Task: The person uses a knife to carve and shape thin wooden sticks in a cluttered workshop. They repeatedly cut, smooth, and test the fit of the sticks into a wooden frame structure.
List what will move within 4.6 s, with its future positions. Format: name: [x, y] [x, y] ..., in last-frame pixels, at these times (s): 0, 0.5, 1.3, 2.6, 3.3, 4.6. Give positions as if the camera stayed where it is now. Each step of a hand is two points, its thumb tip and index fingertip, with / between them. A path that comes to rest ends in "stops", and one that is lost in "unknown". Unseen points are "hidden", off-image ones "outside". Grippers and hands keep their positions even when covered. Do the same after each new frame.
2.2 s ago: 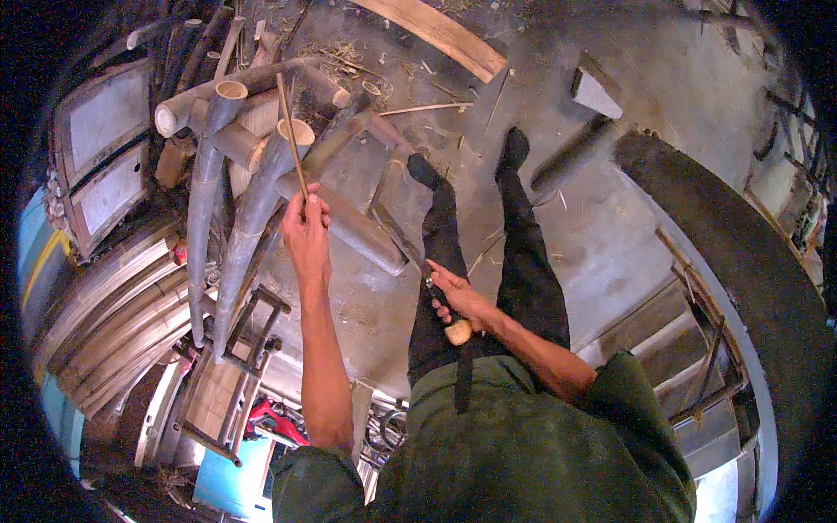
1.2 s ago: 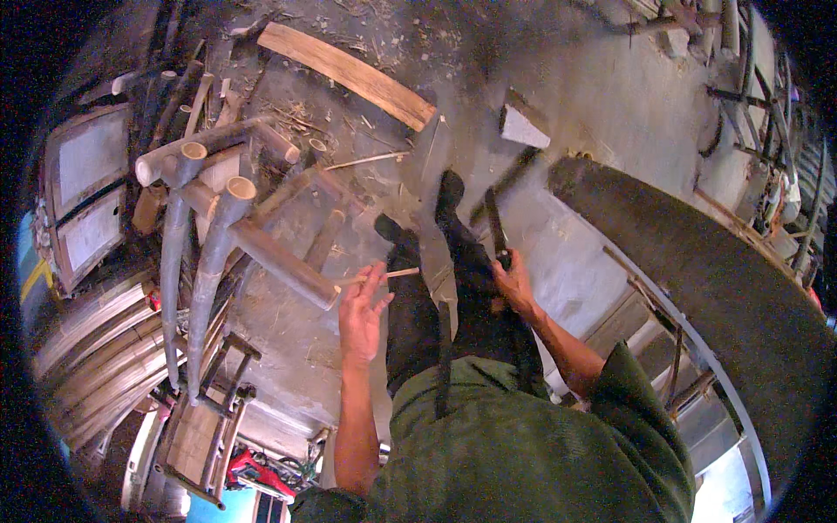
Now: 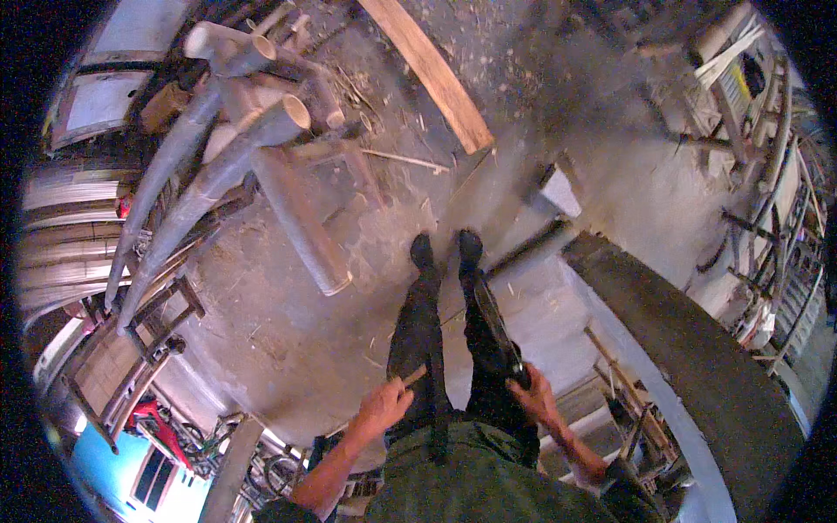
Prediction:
large machete-style knife: [501, 337] [488, 195] [500, 142] [419, 189] [444, 146] [436, 158]
short thin bamboo stick: [403, 383] [418, 215] [413, 171] [427, 206] [419, 211] [432, 211]
left hand: [408, 393]/[399, 388] [411, 227]/[413, 223] [414, 183]/[414, 182] [427, 203]/[432, 195] [419, 212]/[423, 202] [433, 204]/[439, 195]
right hand: [510, 383]/[519, 363] [475, 215]/[476, 211] [492, 163]/[498, 151] [456, 182]/[453, 176] [479, 165]/[485, 165] [472, 175]/[473, 168]

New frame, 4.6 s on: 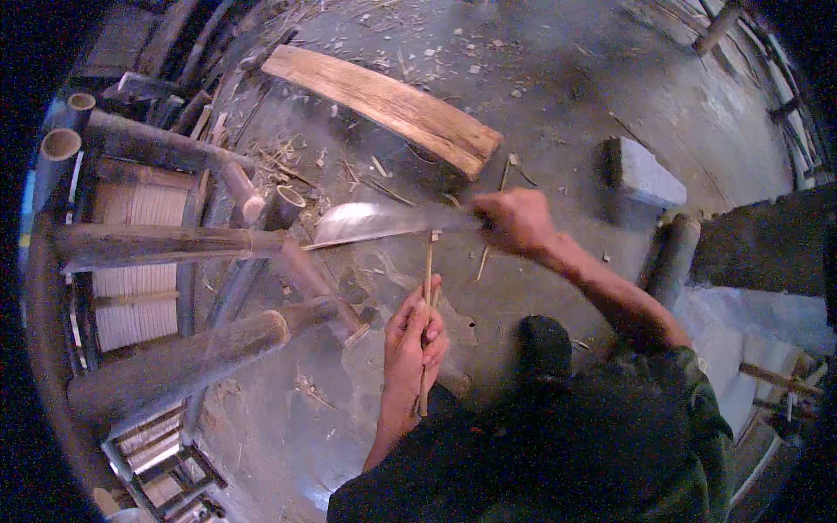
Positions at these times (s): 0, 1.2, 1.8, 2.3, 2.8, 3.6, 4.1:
large machete-style knife: [412, 220] [530, 232] [516, 239] [526, 230] [514, 243] [461, 253] [529, 224]
short thin bamboo stick: [426, 320] [372, 221] [375, 222] [381, 240] [383, 242] [385, 245] [380, 250]
left hand: [422, 304]/[433, 282] [368, 247]/[362, 248] [369, 251]/[367, 248] [369, 260]/[371, 252] [375, 259]/[374, 254] [398, 239]/[390, 246] [394, 248]/[386, 255]
right hand: [489, 226]/[485, 212] [521, 278]/[539, 245] [514, 287]/[525, 259] [512, 259]/[521, 238] [512, 233]/[517, 230] [510, 251]/[513, 247] [515, 249]/[519, 236]

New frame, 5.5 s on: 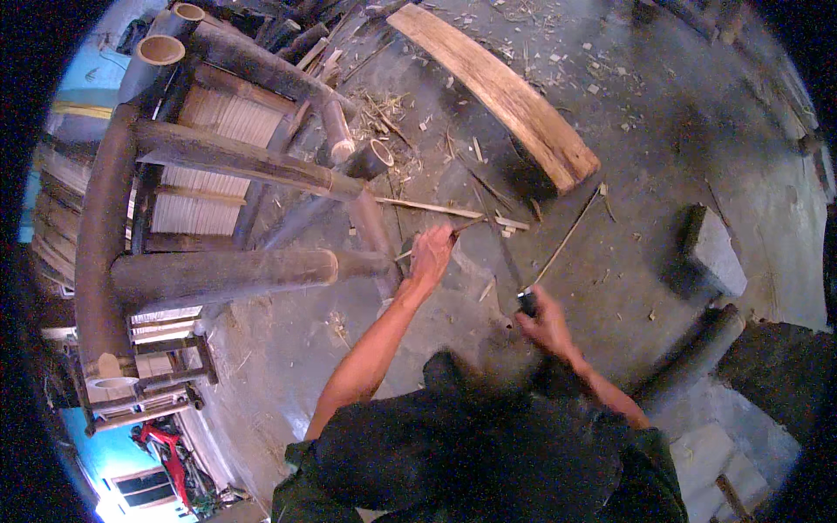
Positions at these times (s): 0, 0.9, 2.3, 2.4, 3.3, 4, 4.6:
large machete-style knife: [513, 271] [601, 242] [566, 254] [498, 271] [518, 280] [448, 218] [332, 115]
left hand: [455, 233]/[447, 234] [450, 236]/[444, 239] [450, 237]/[442, 237] [457, 230]/[449, 230] [459, 242]/[453, 235] [231, 298]/[255, 286] [218, 260]/[227, 220]
right hand: [542, 291]/[549, 283] [569, 256]/[573, 258] [528, 277]/[538, 270] [508, 297]/[516, 285] [513, 317]/[519, 306] [464, 261]/[468, 232] [363, 177]/[367, 141]

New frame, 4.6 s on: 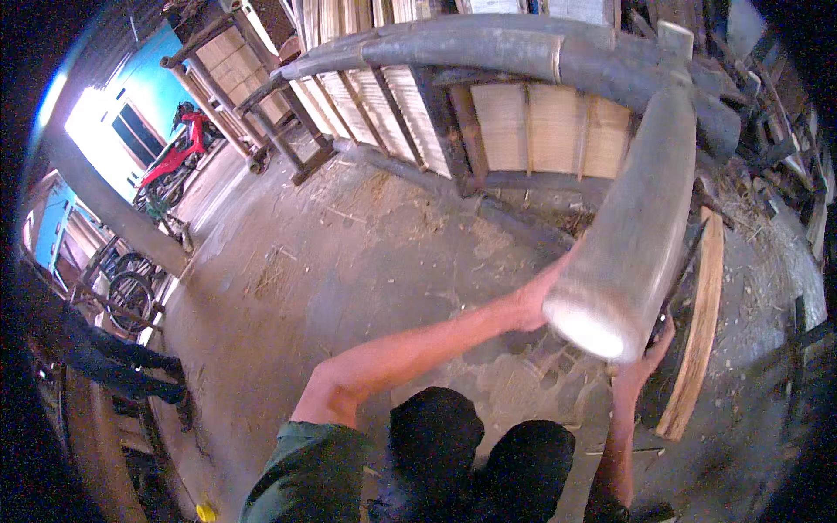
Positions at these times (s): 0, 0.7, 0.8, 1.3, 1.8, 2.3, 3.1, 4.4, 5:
large machete-style knife: [677, 281] [619, 373] [603, 365] [562, 354] [548, 360] [551, 367] [554, 356] hidden [526, 378]
left hand: [595, 272]/[607, 249] [604, 89]/[644, 129] [650, 70]/[670, 80] [703, 301]/[661, 283] [645, 331]/[615, 272] [653, 384]/[651, 283] [620, 299]/[604, 250] [647, 358]/[655, 347] [602, 236]/[558, 285]
right hand: [646, 326]/[667, 314] [593, 377]/[619, 370] [568, 380]/[593, 376] [534, 364]/[544, 369] [524, 369]/[525, 375] [533, 375]/[520, 373] [526, 366]/[528, 372] [698, 335]/[713, 284] [689, 420]/[699, 386]

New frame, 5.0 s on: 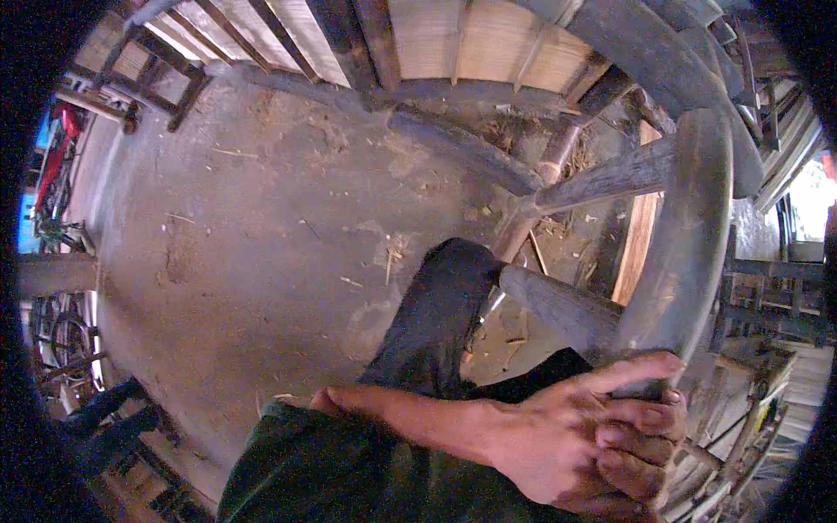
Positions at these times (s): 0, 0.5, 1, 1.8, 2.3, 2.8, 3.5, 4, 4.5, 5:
long pale bamboo strip: [538, 255] [538, 255] [538, 255] [538, 255] [538, 255] [538, 255] [538, 255] [506, 251] [517, 250] [540, 285]
left hand: [642, 385]/[607, 436] [661, 365]/[604, 401] [657, 369]/[646, 396] [670, 358]/[597, 400] [642, 380]/[614, 443] [612, 470]/[606, 457] [499, 460]/[537, 396] [481, 364]/[514, 324] [474, 262]/[489, 249] [224, 250]/[130, 325]
right hand: [649, 418]/[655, 372] [637, 459]/[641, 422] [629, 469]/[632, 433] [628, 465]/[625, 430] [622, 466]/[618, 430] [639, 438]/[631, 378] [587, 398]/[575, 397] [532, 300]/[539, 291] [527, 306]/[534, 299] [534, 338]/[537, 338]

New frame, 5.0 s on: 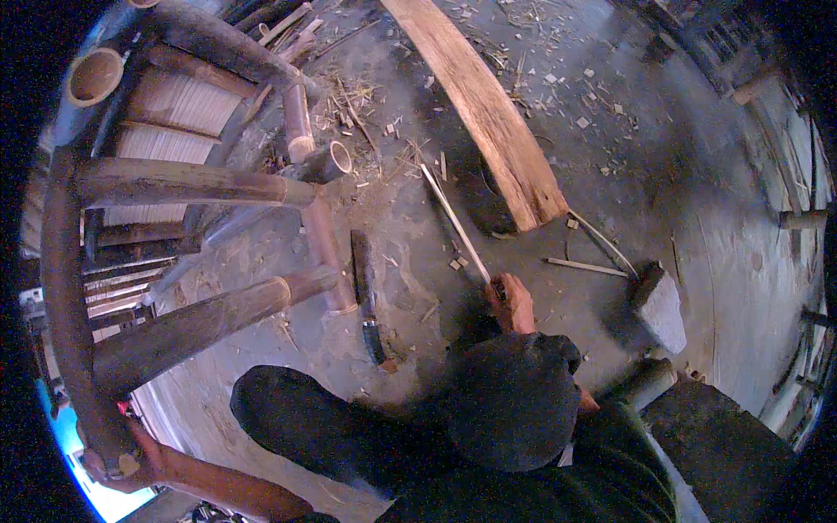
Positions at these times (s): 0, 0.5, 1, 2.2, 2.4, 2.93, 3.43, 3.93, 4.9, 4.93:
large machete-style knife: [368, 298] [368, 298] [368, 298] [358, 283] [373, 279] [560, 260] [560, 236] [563, 239] [436, 262] [432, 266]
long pale bamboo strip: [456, 225] [453, 227] [430, 196] [368, 209] [375, 192] [480, 200] [471, 197] [476, 198] [447, 216] [448, 216]
left hand: [108, 415]/[87, 450] [106, 417]/[84, 443] [110, 425]/[81, 439] [294, 283]/[290, 293] [294, 267]/[291, 279] [406, 225]/[391, 238] [405, 212]/[396, 223] [408, 210]/[397, 221] [423, 256]/[438, 238] [423, 257]/[438, 240]
right hand: [491, 287]/[497, 283] [490, 285]/[487, 288] [475, 267]/[466, 271] [358, 348]/[359, 343] [381, 334]/[381, 324] [541, 323]/[553, 305] [554, 292]/[565, 275] [557, 299]/[564, 293] [488, 291]/[492, 268] [486, 293]/[491, 270]

